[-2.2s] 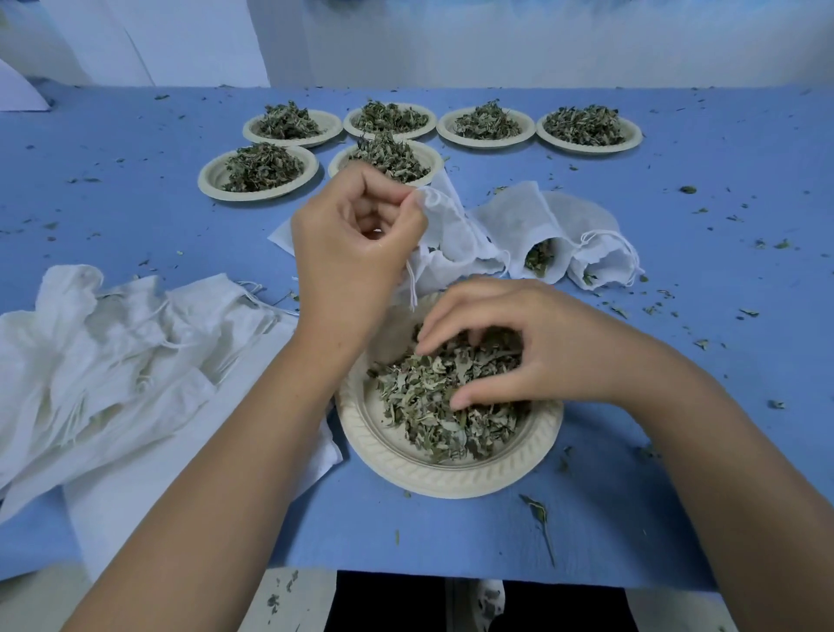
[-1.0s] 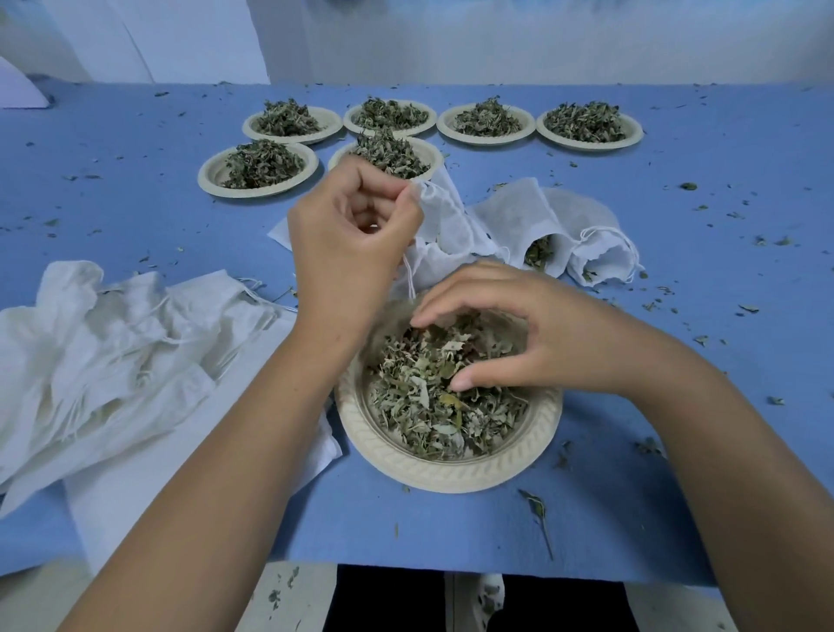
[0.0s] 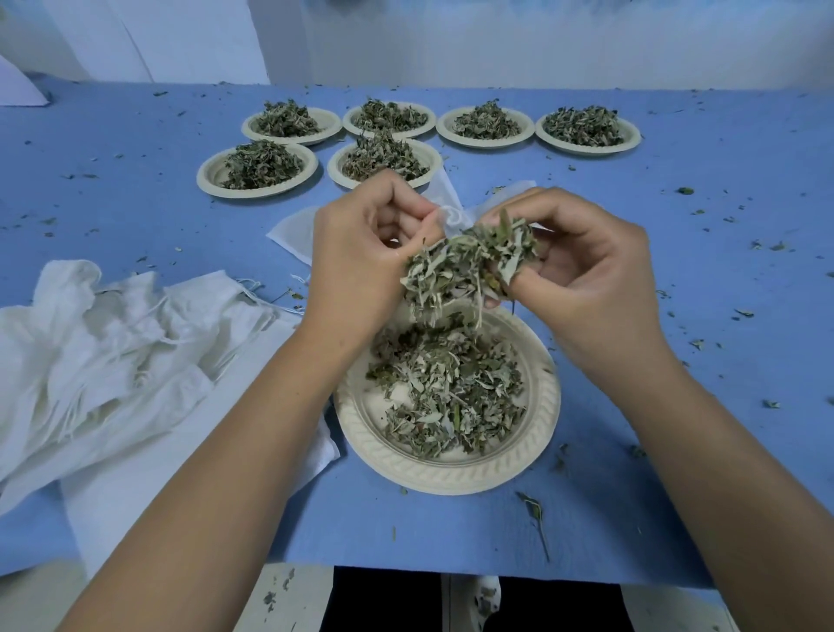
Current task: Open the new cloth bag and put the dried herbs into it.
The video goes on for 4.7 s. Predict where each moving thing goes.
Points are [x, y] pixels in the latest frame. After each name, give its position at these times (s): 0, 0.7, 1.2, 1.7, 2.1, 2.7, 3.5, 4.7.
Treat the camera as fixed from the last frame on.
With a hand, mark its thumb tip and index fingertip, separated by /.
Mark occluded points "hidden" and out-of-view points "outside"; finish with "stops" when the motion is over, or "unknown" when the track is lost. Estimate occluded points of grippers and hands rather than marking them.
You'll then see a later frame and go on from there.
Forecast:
white cloth drawstring bag: [446, 219] [453, 221] [457, 224] [456, 226] [451, 234] [456, 249] stops
dried green herbs: [467, 263] [462, 282] [457, 276] [466, 278] [482, 264] [446, 386] stops
left hand: [442, 212]/[432, 220] [456, 225]/[450, 228] [449, 220]/[442, 227] [453, 228]/[446, 236] [454, 229]/[451, 234] [455, 223]/[450, 231] [450, 215]/[442, 228] [443, 213]/[438, 227]
right hand: [479, 265]/[485, 220] [500, 268]/[466, 246] [494, 260]/[485, 262] [453, 280]/[461, 257] [490, 275]/[459, 248] [502, 255]/[466, 252] [515, 214]/[525, 215] [515, 378]/[509, 340]

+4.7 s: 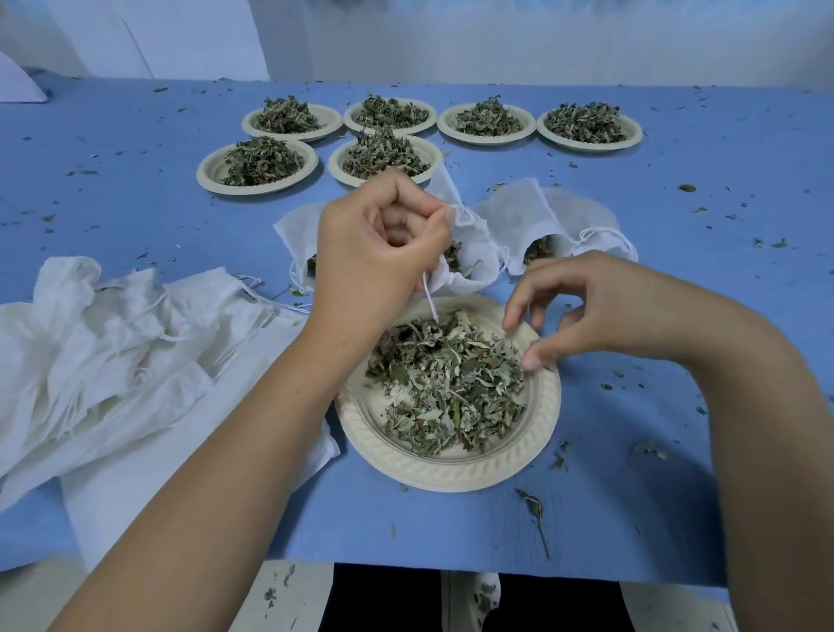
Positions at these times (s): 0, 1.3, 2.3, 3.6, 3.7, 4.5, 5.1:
white cloth drawstring bag: [463, 245] [442, 232] [448, 228] [454, 272] [453, 272] [442, 234] [444, 233]
dried green herbs: [447, 383] [447, 383] [495, 244] [444, 387] [444, 387] [423, 382] [432, 381]
left hand: [444, 210]/[439, 224] [420, 188]/[417, 203] [445, 203]/[437, 220] [463, 223]/[455, 231] [463, 220]/[455, 231] [421, 190]/[415, 209] [423, 189]/[417, 209]
right hand: [516, 376]/[510, 338] [461, 319]/[470, 301] [498, 237]/[509, 206] [474, 257]/[471, 265] [479, 271]/[457, 283] [445, 372]/[460, 394] [469, 364]/[452, 359]

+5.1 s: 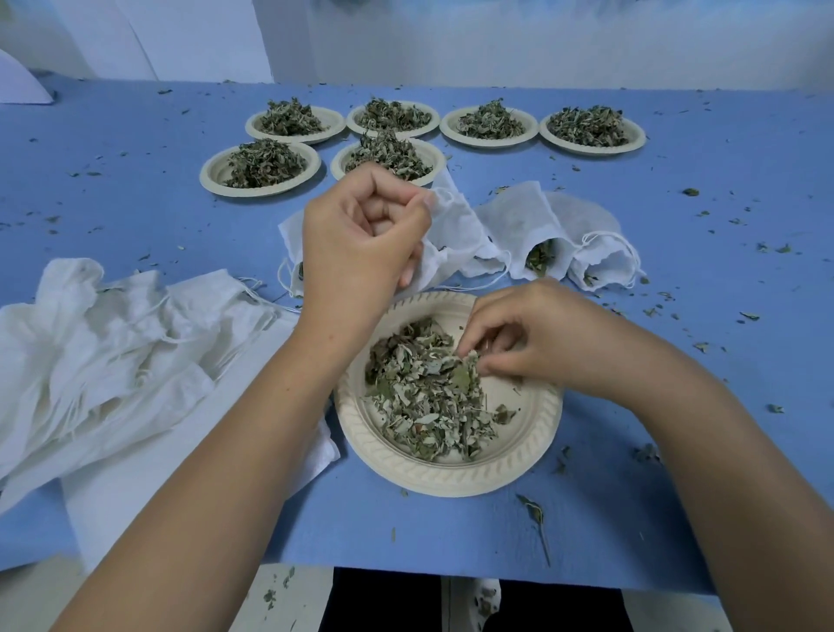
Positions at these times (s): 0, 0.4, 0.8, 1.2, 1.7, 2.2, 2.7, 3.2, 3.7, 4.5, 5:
white cloth drawstring bag: [446, 237] [445, 241] [454, 277] [453, 280] [454, 272] [456, 244] [451, 238] [458, 238] [461, 275] [460, 280] [463, 282]
dried green herbs: [433, 384] [485, 236] [482, 260] [478, 260] [426, 392] [426, 392] [426, 389] [468, 293] [486, 255] [481, 277] [414, 393]
left hand: [425, 192]/[419, 213] [443, 206]/[434, 225] [465, 232]/[459, 241] [462, 227]/[456, 239] [460, 218]/[451, 232] [439, 204]/[433, 221] [432, 196]/[426, 216] [442, 206]/[436, 220] [460, 224]/[453, 236] [470, 228]/[462, 241] [471, 228]/[464, 241]
right hand: [469, 368]/[453, 363] [494, 259]/[495, 208] [484, 273]/[477, 251] [515, 264]/[486, 253] [488, 246]/[470, 246] [542, 209]/[510, 262] [439, 429]/[410, 368] [466, 309]/[460, 286] [501, 257]/[488, 262] [486, 266]/[472, 256] [481, 272]/[471, 279]

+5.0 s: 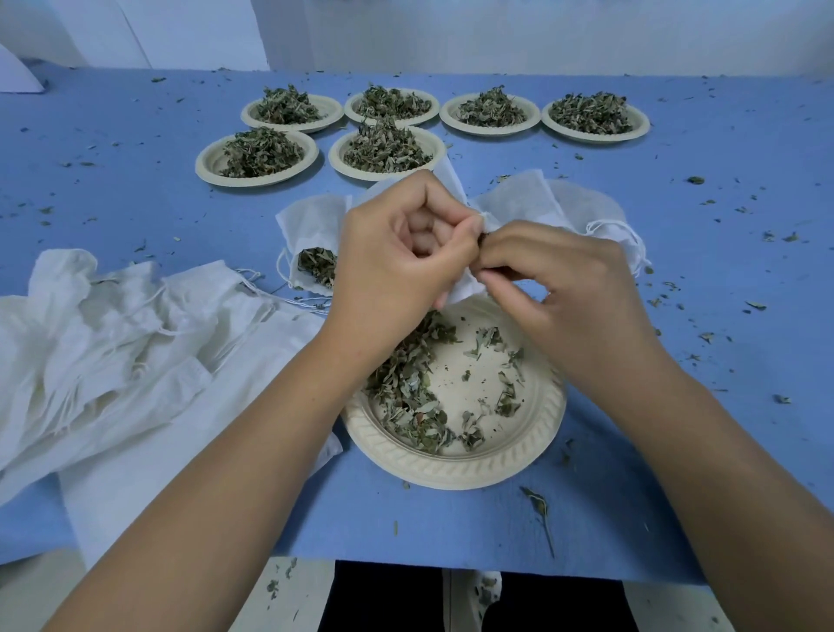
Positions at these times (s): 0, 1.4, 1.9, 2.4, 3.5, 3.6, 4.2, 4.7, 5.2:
white cloth drawstring bag: [464, 271] [451, 225] [456, 227] [453, 252] [462, 253] [460, 246] [471, 256] [448, 227] [449, 226]
dried green herbs: [414, 384] [411, 357] [430, 376] [483, 237] [409, 346] stops
left hand: [472, 216]/[465, 229] [428, 181]/[422, 199] [432, 181]/[422, 200] [453, 227]/[452, 225] [462, 217]/[455, 228] [457, 213]/[448, 224] [474, 226]/[465, 235] [422, 180]/[409, 198] [425, 182]/[413, 201]
right hand: [483, 261]/[472, 268] [428, 376]/[435, 388] [436, 389]/[421, 378] [486, 247]/[501, 191] [497, 235]/[472, 258] [509, 233]/[474, 258] [446, 302]/[442, 297] [443, 333]/[461, 380] [467, 271]/[506, 337]

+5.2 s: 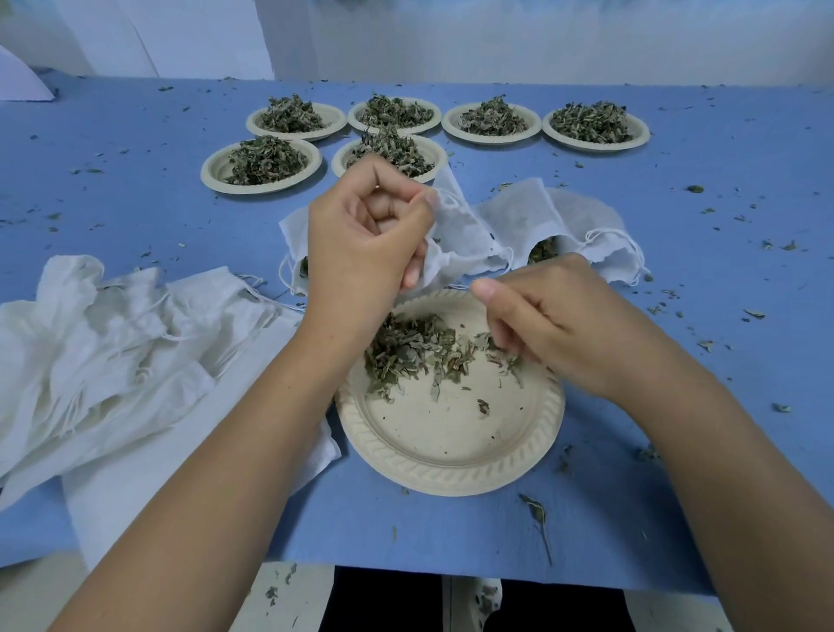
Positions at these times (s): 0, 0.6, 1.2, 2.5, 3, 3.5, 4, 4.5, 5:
white cloth drawstring bag: [451, 235] [457, 237] [461, 258] [460, 246] [459, 237] [458, 237] [459, 239] [467, 273] [464, 279]
dried green herbs: [417, 352] [430, 373] [498, 260] [404, 363] [409, 371] [436, 385] [438, 387] [496, 257] [478, 247]
left hand: [427, 191]/[415, 211] [433, 199]/[422, 218] [460, 220]/[450, 232] [445, 205]/[434, 220] [437, 201]/[423, 217] [436, 198]/[425, 218] [436, 200]/[425, 217] [472, 230]/[463, 240] [465, 244]/[466, 247]
right hand: [468, 279]/[507, 345] [451, 422]/[405, 375] [494, 265]/[519, 237] [532, 225]/[502, 272] [434, 404]/[414, 357] [446, 401]/[419, 376] [439, 400]/[423, 385] [485, 267]/[480, 246] [479, 274]/[472, 274]

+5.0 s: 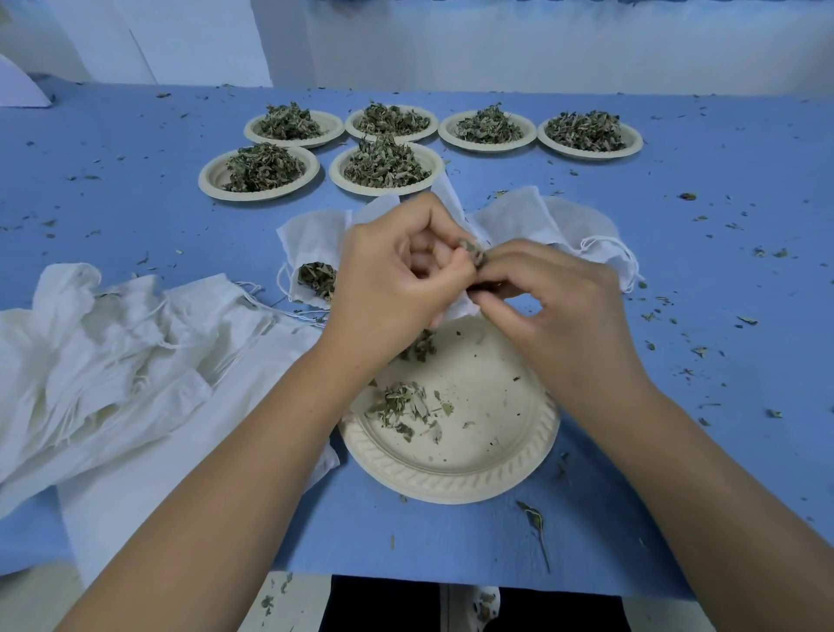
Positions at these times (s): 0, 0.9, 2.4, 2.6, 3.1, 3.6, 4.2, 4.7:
white cloth drawstring bag: [460, 287] [469, 279] [447, 241] [448, 241] [450, 235] [455, 281] [458, 264] [458, 253]
dried green herbs: [474, 255] [409, 397] [400, 406] [392, 418] [454, 300] [480, 279] [462, 269] [454, 258]
left hand: [462, 252]/[463, 255] [464, 247]/[468, 250] [421, 194]/[417, 209] [424, 197]/[421, 211] [433, 207]/[427, 219] [462, 233]/[454, 242] [450, 221]/[445, 233] [437, 209]/[433, 220]
right hand: [475, 282]/[468, 282] [475, 262]/[476, 240] [420, 449]/[377, 366] [389, 454]/[350, 409] [436, 313]/[427, 257] [473, 291]/[458, 260] [486, 258]/[480, 269] [422, 437]/[416, 409]

